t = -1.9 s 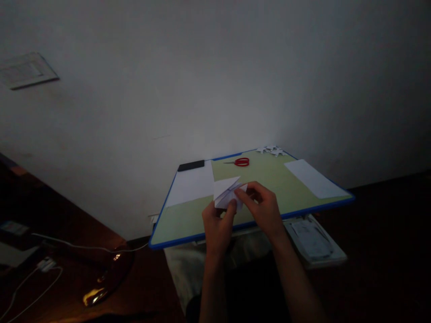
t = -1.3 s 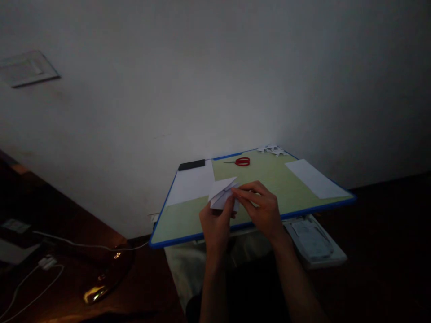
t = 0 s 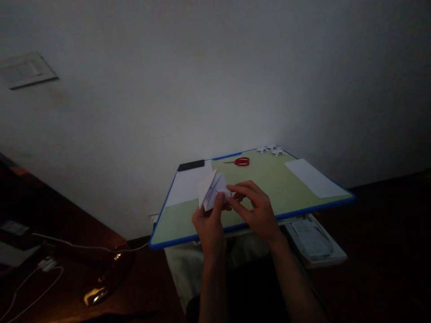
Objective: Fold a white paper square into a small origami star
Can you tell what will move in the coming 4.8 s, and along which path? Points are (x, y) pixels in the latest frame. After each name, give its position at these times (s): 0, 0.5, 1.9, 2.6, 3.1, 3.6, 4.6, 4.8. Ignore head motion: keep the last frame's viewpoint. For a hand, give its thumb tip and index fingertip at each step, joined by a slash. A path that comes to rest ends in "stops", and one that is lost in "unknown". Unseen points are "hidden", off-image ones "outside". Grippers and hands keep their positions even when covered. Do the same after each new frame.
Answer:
folded white origami paper: (213, 190) (210, 190) (233, 210) (230, 203) (230, 203) (231, 204) (237, 212) (237, 212)
left hand: (223, 194)/(223, 195) (220, 192)/(219, 195) (243, 204)/(236, 205) (234, 197)/(230, 197) (235, 197)/(232, 197) (235, 197)/(233, 198) (247, 207)/(244, 206) (247, 206)/(244, 205)
right hand: (230, 198)/(225, 188) (227, 195)/(227, 195) (246, 201)/(241, 200) (241, 195)/(236, 193) (241, 194)/(239, 191) (242, 194)/(238, 192) (251, 206)/(249, 205) (249, 205)/(248, 205)

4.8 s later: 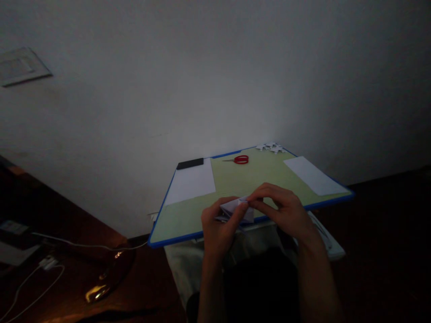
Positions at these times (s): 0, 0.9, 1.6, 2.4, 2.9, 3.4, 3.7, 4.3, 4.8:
folded white origami paper: (236, 210) (236, 211) (240, 209) (243, 208) stops
left hand: (246, 204)/(244, 203) (247, 205)/(243, 200) (244, 204)/(244, 197) (245, 204)/(247, 201) (240, 201)/(241, 201) (242, 203)/(243, 202) (241, 202)/(241, 203) stops
right hand: (249, 203)/(247, 203) (248, 206)/(247, 206) (250, 202)/(247, 202) (249, 201)/(247, 196) (247, 201)/(244, 195) (246, 200)/(244, 197) (246, 202)/(244, 200) (248, 198)/(242, 195) (246, 196)/(242, 197)

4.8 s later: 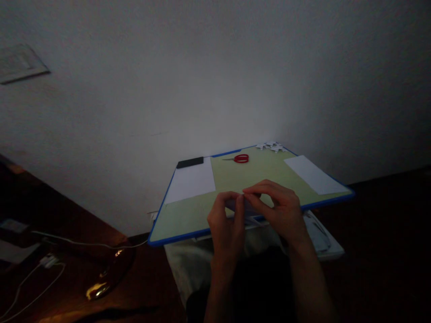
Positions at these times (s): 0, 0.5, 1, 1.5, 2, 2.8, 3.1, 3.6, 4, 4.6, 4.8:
left hand: (239, 198)/(241, 200) (239, 197)/(240, 198) (241, 197)/(241, 199) (241, 197)/(241, 199) (244, 206)/(245, 202) (241, 201)/(245, 210) (245, 208)/(248, 208) (248, 207)/(245, 200) (251, 211)/(244, 204) (245, 204)/(247, 202) (241, 201)/(241, 193)
right hand: (246, 195)/(243, 196) (245, 194)/(244, 195) (247, 193)/(242, 192) (247, 193)/(244, 195) (249, 201)/(248, 203) (250, 199)/(249, 202) (251, 197)/(250, 201) (251, 195)/(250, 198) (250, 195)/(248, 198) (245, 198)/(243, 199) (245, 199)/(240, 191)

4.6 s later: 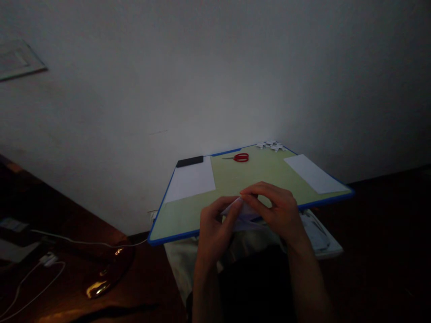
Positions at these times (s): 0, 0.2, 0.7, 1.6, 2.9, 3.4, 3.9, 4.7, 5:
folded white origami paper: (242, 213) (241, 208) (241, 206) (240, 212) (247, 212) (248, 212) (243, 215) (242, 220) (235, 204)
left hand: (242, 203)/(245, 201) (238, 200)/(239, 192) (237, 199)/(237, 188) (240, 202)/(239, 200) (247, 208)/(248, 210) (249, 209)/(249, 213) (251, 212)/(249, 222) (240, 209)/(237, 217) (231, 197)/(223, 188)
right hand: (243, 197)/(240, 198) (243, 197)/(238, 190) (244, 195)/(239, 191) (244, 195)/(244, 199) (249, 194)/(250, 199) (248, 194)/(249, 199) (242, 199)/(243, 203) (245, 199)/(236, 202) (238, 222)/(233, 187)

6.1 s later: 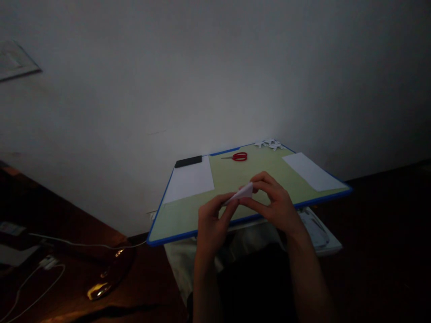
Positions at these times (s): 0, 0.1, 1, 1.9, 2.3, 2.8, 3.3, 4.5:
folded white origami paper: (241, 195) (241, 195) (236, 197) (234, 197) (235, 199) (232, 196) (229, 192) (229, 197)
left hand: (239, 201)/(240, 197) (239, 202)/(240, 198) (240, 200)/(237, 200) (241, 198)/(236, 194) (238, 197)/(236, 195) (236, 195)/(233, 194) (225, 191)/(226, 189) (226, 192)/(220, 185)
right hand: (240, 198)/(243, 193) (240, 199)/(246, 200) (242, 192)/(241, 178) (243, 193)/(239, 190) (241, 192)/(239, 190) (242, 191)/(234, 192) (238, 199)/(232, 197) (237, 191)/(235, 187)

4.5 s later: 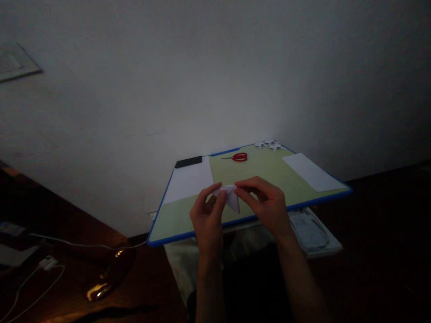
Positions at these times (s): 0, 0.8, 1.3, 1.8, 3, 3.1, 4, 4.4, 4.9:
left hand: (225, 192)/(219, 185) (228, 193)/(220, 191) (227, 192)/(220, 191) (231, 195)/(227, 193) (240, 199)/(236, 196) (239, 199)/(236, 196) (234, 198)/(230, 197) (240, 201)/(228, 188) (241, 204)/(235, 202)
right hand: (236, 191)/(234, 188) (234, 193)/(233, 192) (235, 192)/(230, 190) (238, 192)/(240, 194) (246, 193)/(246, 196) (246, 193)/(246, 196) (241, 197)/(240, 195) (245, 194)/(246, 199) (245, 197)/(248, 201)

